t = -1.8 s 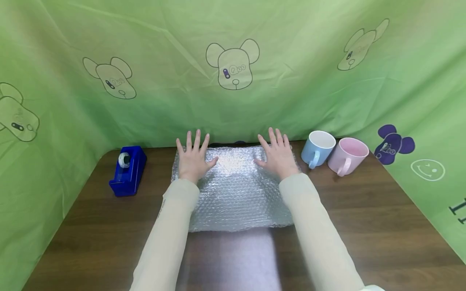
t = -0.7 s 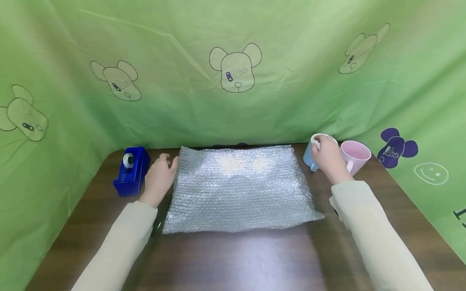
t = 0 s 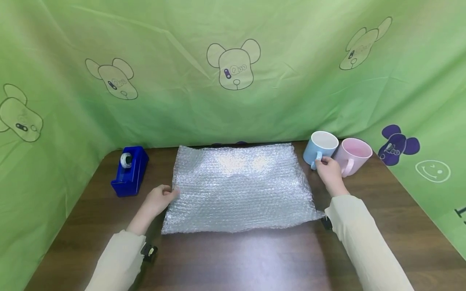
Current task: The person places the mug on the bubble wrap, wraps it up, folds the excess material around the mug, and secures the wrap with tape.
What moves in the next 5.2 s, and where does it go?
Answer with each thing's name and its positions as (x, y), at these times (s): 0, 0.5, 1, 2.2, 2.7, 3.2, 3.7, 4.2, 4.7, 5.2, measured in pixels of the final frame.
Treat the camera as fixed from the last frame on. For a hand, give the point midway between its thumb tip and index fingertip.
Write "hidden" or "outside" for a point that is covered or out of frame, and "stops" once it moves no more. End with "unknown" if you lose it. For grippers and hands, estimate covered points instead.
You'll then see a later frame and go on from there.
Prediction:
light blue mug: (320, 149) (320, 148) (320, 148) (324, 149) (317, 144) (285, 146) (260, 154) (245, 163) (243, 167) (242, 169)
right hand: (326, 160) (320, 161) (319, 162) (323, 168) (315, 164) (283, 169) (253, 179) (236, 186) (231, 187) (229, 191)

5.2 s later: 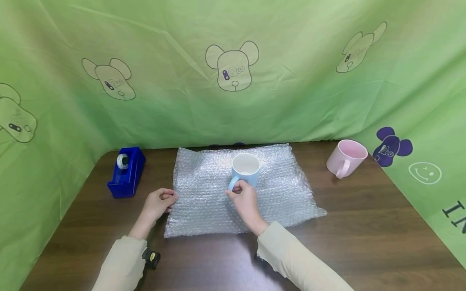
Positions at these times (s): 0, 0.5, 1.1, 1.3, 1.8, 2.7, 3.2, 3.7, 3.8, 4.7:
clear bubble wrap sheet: (240, 191) (239, 191) (239, 193) (239, 193) (240, 193) (240, 194) (239, 193) (235, 192) (233, 191) (223, 188)
left hand: (179, 197) (179, 195) (179, 193) (178, 188) (178, 181) (181, 176) stops
right hand: (232, 192) (232, 195) (252, 202) (280, 194) (321, 194) (324, 211) (322, 197) (306, 167) (300, 163) (257, 174)

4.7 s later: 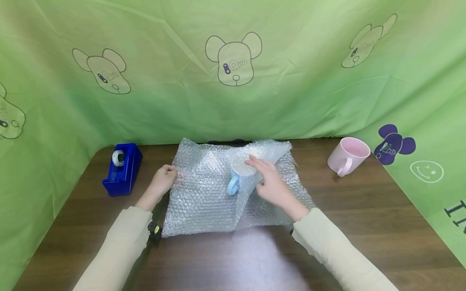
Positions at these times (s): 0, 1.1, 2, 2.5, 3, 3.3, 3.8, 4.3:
clear bubble wrap sheet: (223, 187) (222, 186) (222, 186) (223, 186) (226, 185) (229, 184) (234, 185) (237, 187)
left hand: (180, 170) (180, 170) (182, 168) (188, 156) (212, 151) (226, 152) (243, 156) (255, 163)
right hand: (258, 173) (252, 180) (254, 184) stops

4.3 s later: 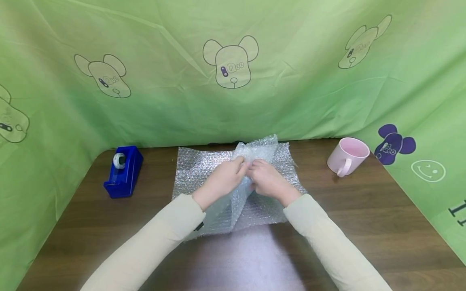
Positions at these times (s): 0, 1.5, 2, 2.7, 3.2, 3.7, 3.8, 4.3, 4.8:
left hand: (253, 164) (242, 161) (242, 162) stops
right hand: (254, 183) (250, 180) (257, 176) (264, 163) (269, 160) (273, 165) (272, 165) (271, 158) (267, 154)

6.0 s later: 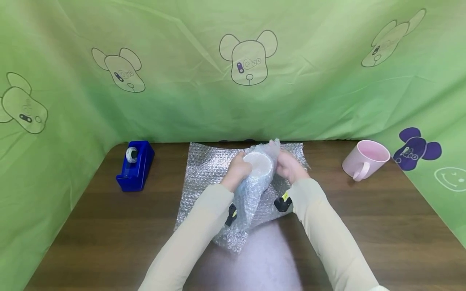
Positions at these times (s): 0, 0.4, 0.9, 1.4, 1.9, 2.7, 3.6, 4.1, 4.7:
left hand: (251, 161) (251, 161) (252, 161) (252, 160) (251, 160) (251, 160) (252, 161) (249, 157) (237, 193)

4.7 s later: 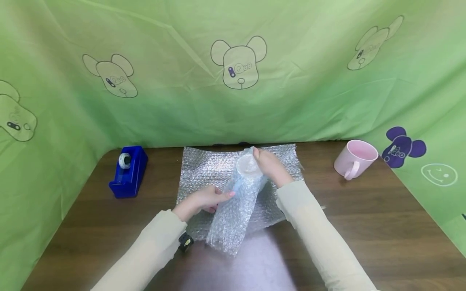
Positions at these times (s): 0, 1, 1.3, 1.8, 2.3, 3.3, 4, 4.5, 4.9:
clear bubble wrap sheet: (241, 194) (244, 185) (246, 185) (246, 184) (248, 181) stops
left hand: (232, 195) (230, 190) (237, 182) (246, 178) (248, 169) (250, 167) (250, 166) (247, 163) (244, 164)

